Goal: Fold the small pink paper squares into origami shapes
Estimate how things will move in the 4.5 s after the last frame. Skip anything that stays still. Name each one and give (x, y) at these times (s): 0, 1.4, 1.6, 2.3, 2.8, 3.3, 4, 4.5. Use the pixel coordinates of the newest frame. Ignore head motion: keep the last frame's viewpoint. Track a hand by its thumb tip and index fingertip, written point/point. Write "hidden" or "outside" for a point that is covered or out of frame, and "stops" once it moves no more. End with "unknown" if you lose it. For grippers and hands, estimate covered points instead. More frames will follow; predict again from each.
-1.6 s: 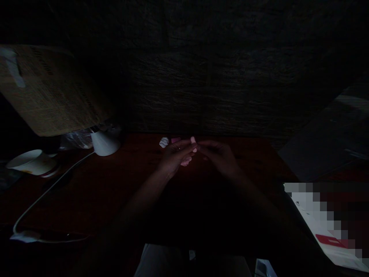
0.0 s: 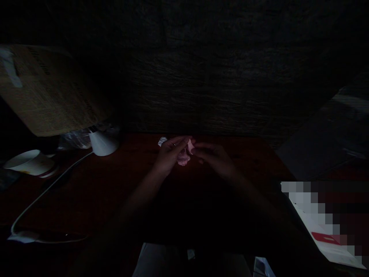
light pink folded paper: (190, 145) (188, 146) (188, 148) (191, 145) (192, 146) (193, 146) (197, 144) (200, 146)
left hand: (191, 139)/(191, 138) (187, 139)/(190, 140) (189, 143)/(190, 140) (189, 136)/(191, 138) (195, 143)/(192, 139) (193, 142)/(195, 136) (194, 144)/(191, 141) (198, 149)/(198, 144)
right hand: (191, 151)/(189, 148) (190, 152)/(187, 147) (190, 152)/(188, 148) (191, 149)/(188, 146) (191, 149)/(189, 147) (194, 148)/(192, 149) (199, 139)/(195, 150) (203, 140)/(198, 142)

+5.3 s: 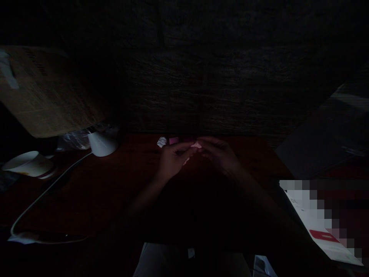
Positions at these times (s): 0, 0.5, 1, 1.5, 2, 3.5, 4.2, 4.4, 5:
left hand: (197, 148)/(196, 144) (197, 146)/(195, 143) (200, 147)/(199, 145) (199, 145)/(200, 144) (200, 147)/(199, 144) (201, 147)/(200, 146) (197, 144)/(198, 146) (197, 143)/(198, 146) (193, 141)/(195, 142)

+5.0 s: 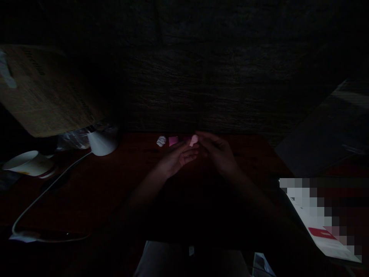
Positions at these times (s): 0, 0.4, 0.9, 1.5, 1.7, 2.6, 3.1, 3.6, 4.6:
light pink folded paper: (194, 140) (194, 141) (193, 138) (188, 141) (186, 144) (189, 144) (185, 146) (184, 146) (189, 143)
left hand: (192, 141)/(194, 141) (194, 142)/(194, 142) (190, 137)/(189, 138) (186, 135)/(186, 137) (186, 138)/(185, 140) (188, 141)/(189, 138) (186, 138)/(187, 141) (184, 135)/(186, 140) (187, 139)/(189, 137)
right hand: (198, 138)/(194, 135) (197, 139)/(194, 136) (197, 138)/(194, 133) (189, 147)/(188, 143) (187, 150)/(186, 145) (187, 150)/(186, 145) (186, 152)/(184, 147) (185, 151)/(183, 146) (187, 148)/(186, 144)

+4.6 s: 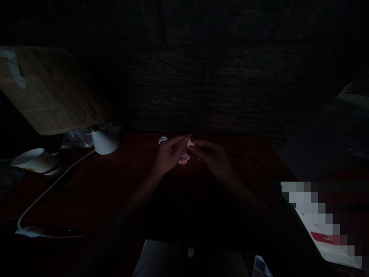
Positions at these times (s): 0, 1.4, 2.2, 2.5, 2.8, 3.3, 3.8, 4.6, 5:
light pink folded paper: (190, 143) (192, 140) (193, 139) (195, 139) (195, 139) (194, 138) (194, 138) (196, 147) (197, 148)
left hand: (189, 139)/(190, 137) (192, 141)/(191, 138) (192, 142)/(192, 139) (196, 148)/(195, 138) (196, 145)/(193, 139) (196, 144)/(195, 139) (197, 145)/(195, 139) (196, 145)/(198, 150) (197, 147)/(197, 147)
right hand: (189, 148)/(188, 145) (193, 143)/(191, 142) (195, 141)/(193, 141) (195, 140)/(195, 140) (196, 139)/(195, 141) (196, 139)/(193, 144) (196, 140)/(193, 145) (196, 141)/(194, 141) (196, 141)/(195, 140)

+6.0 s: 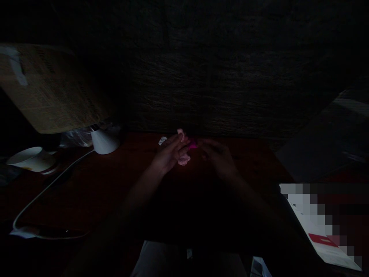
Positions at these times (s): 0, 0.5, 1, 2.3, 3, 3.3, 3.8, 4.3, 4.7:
light pink folded paper: (181, 135) (190, 140) (190, 139) (193, 144) (190, 141) (190, 140) (189, 140) (191, 142) (193, 143)
left hand: (184, 134)/(183, 136) (195, 142)/(192, 143) (194, 141)/(194, 142) (192, 139)/(193, 145) (191, 140)/(190, 142) (193, 143)/(194, 142) (192, 139)/(193, 142) (191, 138)/(193, 140) (192, 138)/(195, 143)
right hand: (198, 142)/(196, 144) (190, 149)/(188, 139) (192, 147)/(191, 139) (192, 150)/(189, 143) (197, 142)/(196, 138) (194, 145)/(192, 141) (193, 146)/(192, 142) (192, 150)/(192, 141) (193, 151)/(191, 140)

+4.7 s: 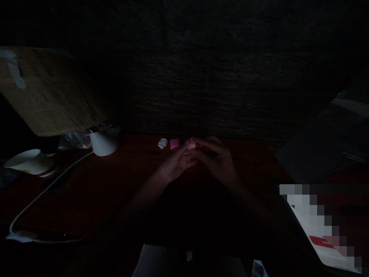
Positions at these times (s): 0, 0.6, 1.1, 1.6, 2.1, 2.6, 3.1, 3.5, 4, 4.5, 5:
right hand: (193, 152)/(191, 141) (193, 152)/(190, 147) (191, 147)/(191, 144) (194, 145)/(191, 145) (196, 144)/(193, 148) (196, 143)/(192, 150) (195, 143)/(191, 154) (202, 136)/(192, 151) (192, 147)/(191, 155) (194, 144)/(192, 157) (192, 146)/(190, 156)

